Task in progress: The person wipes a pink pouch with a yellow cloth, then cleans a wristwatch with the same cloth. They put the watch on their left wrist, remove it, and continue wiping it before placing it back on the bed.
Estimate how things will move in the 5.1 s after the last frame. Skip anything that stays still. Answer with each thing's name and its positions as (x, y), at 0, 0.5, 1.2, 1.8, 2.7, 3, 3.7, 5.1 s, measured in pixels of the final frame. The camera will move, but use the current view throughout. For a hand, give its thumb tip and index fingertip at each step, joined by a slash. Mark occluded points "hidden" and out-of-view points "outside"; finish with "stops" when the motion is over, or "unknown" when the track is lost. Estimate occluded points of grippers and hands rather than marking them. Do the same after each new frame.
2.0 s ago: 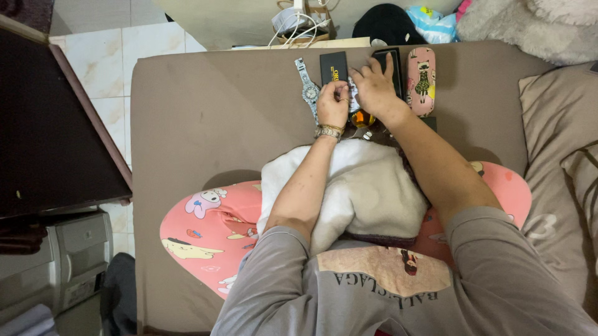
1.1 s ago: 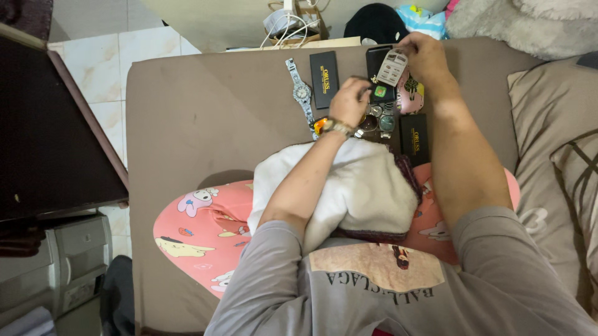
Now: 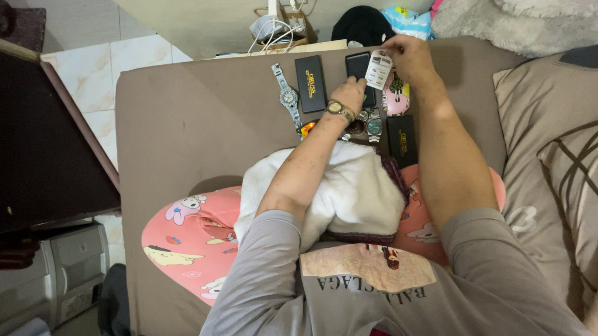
white printed card: (378, 70) (377, 71) (367, 84) (363, 85) (359, 82) stops
small green tag: hidden hidden (346, 84) (344, 86) (360, 81) (367, 90) (362, 90) (362, 90)
silver watch with turquoise dial: (374, 126) (374, 126) (374, 126) (374, 126) (374, 126) (374, 126) (374, 126) (376, 108)
left hand: (358, 92)/(362, 86) (361, 92)/(366, 89) (349, 90)/(338, 87) (348, 92)/(338, 89) (367, 88)/(354, 85) (364, 94)/(359, 82) (351, 79)/(349, 76) (379, 107)/(380, 108)
right hand: (389, 50)/(384, 48) (385, 51)/(382, 47) (373, 62)/(368, 64) (369, 65)/(363, 65) (362, 78)/(362, 76) (369, 84)/(367, 81) (384, 87)/(384, 85) (380, 93)/(385, 96)

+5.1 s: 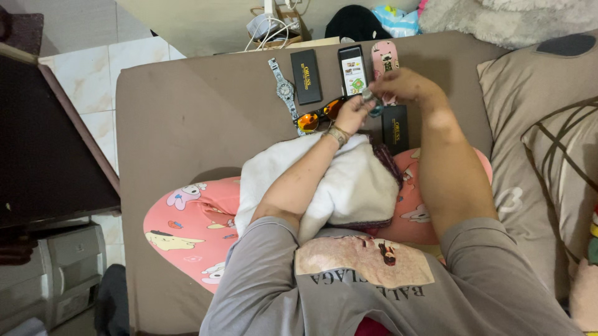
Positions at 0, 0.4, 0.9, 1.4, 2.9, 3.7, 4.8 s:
silver watch with turquoise dial: (371, 103) (361, 102) (357, 98) (357, 90) (347, 64) (340, 59) (344, 64)
small yellow cloth: hidden hidden hidden (399, 70) (344, 60) (340, 63) (337, 60)
left hand: (374, 103)/(375, 104) (362, 90)/(366, 95) (355, 85)/(360, 91) (345, 75)/(362, 81) (310, 54)/(350, 53) (297, 51)/(343, 45) (302, 54)/(343, 49)
right hand: (374, 89)/(379, 92) (383, 90)/(404, 79) (376, 92)/(388, 95) (400, 67)/(403, 61) (350, 85)/(343, 62) (348, 89)/(338, 62) (342, 91)/(335, 61)

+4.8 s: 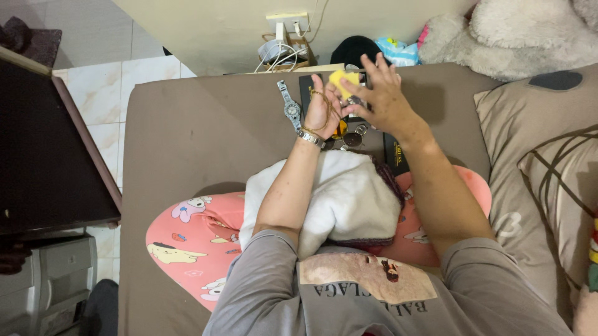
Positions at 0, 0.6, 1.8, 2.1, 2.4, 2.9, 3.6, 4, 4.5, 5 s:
silver watch with turquoise dial: (351, 86) (350, 83) (360, 97) (359, 100) (359, 100) (357, 95) (345, 80) (343, 79) (338, 76) (335, 75)
small yellow cloth: (344, 82) (350, 78) (357, 84) (353, 90) (353, 93) (362, 83) (349, 79) (350, 80) (348, 85) (348, 86)
left hand: (312, 75)/(349, 73) (314, 77)/(348, 77) (327, 77)/(358, 90) (328, 77)/(360, 87) (332, 76)/(360, 89) (319, 77)/(357, 85) (301, 71)/(348, 69) (296, 69)/(343, 66) (286, 68)/(339, 63) (282, 68)/(336, 61)
right hand: (347, 110)/(342, 83) (352, 102)/(348, 76) (366, 86)/(364, 83) (364, 91)/(361, 88) (362, 92)/(359, 90) (369, 88)/(367, 83) (350, 101)/(342, 83) (351, 103)/(345, 86) (349, 107)/(344, 94) (352, 105)/(347, 93)

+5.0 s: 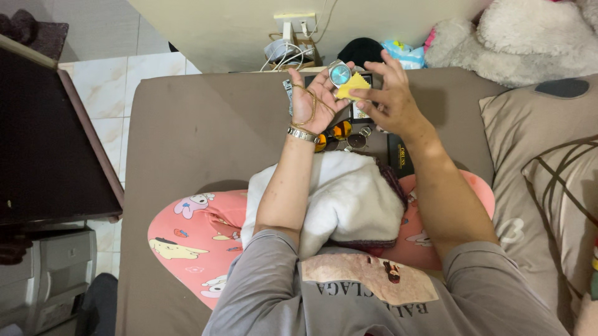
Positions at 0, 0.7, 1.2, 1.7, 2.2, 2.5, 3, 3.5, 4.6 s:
silver watch with turquoise dial: (341, 76) (343, 77) (345, 79) (344, 95) stops
left hand: (287, 67)/(342, 62) (294, 68)/(342, 62) (308, 70)/(343, 66) (356, 105)/(353, 92) (361, 106)/(355, 97) (360, 105)/(351, 98) (361, 104)/(353, 96) (363, 107)/(358, 99) (359, 105)/(357, 94)
right hand: (357, 106)/(352, 94) (364, 95)/(363, 93) (362, 91)/(363, 84) (356, 99)/(356, 93) (359, 91)/(358, 86) (355, 97)/(356, 91) (359, 91)/(356, 82) (363, 89)/(360, 85) (368, 100)/(358, 101)

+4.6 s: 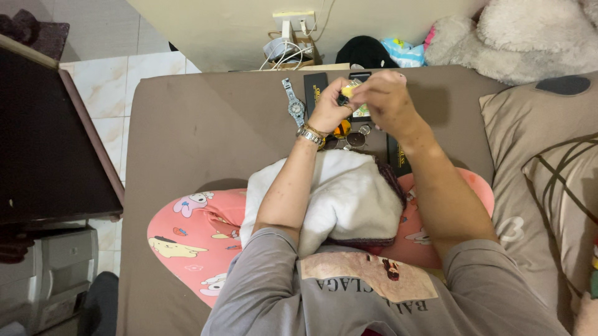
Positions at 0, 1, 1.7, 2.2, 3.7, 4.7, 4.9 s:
small yellow cloth: (348, 91) (356, 85) (370, 85) (361, 83) (348, 85) (360, 87) (362, 90)
left hand: (358, 104)/(356, 92) (363, 105)/(358, 95) (359, 105)/(353, 92) (357, 98)/(356, 88) (339, 94)/(334, 92) (326, 85)/(324, 83) (322, 86)/(322, 85)
right hand: (367, 99)/(357, 100) (372, 91)/(363, 90) (374, 83)/(375, 76) (369, 78)/(372, 71) (360, 90)/(357, 90) (366, 87)/(368, 79) (369, 89)/(371, 83)

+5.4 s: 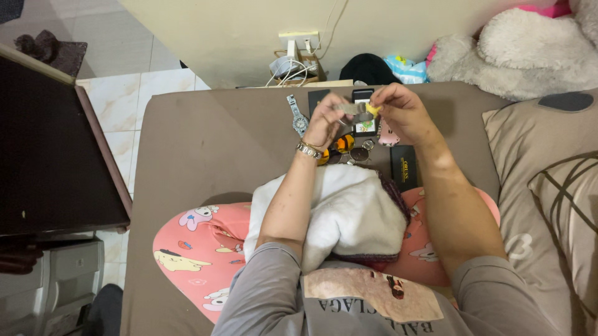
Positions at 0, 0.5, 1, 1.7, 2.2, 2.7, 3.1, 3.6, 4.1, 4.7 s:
silver watch with turquoise dial: (353, 112) (357, 112) (354, 109) (353, 116) (356, 114) (356, 104) (349, 107) (361, 104) (364, 111) (365, 109)
small yellow cloth: (372, 109) (374, 102) (365, 99) hidden hidden (370, 103) (377, 145) (379, 152) stops
left hand: (342, 110)/(342, 106) (365, 121)/(363, 111) (363, 118)/(359, 107) (364, 120)/(364, 108) (366, 119)/(365, 106) (356, 110)/(353, 96) (338, 99)/(344, 95) (364, 111)/(364, 98) (362, 120)/(360, 103) (363, 117)/(360, 101)
right hand: (378, 110)/(380, 103) (380, 103)/(382, 98) (371, 102)/(368, 101) (369, 111)/(362, 110) (370, 107)/(363, 106) (372, 104)/(371, 99) (377, 134)/(374, 132) (369, 113)/(366, 98) (373, 120)/(371, 102) (374, 119)/(372, 103)

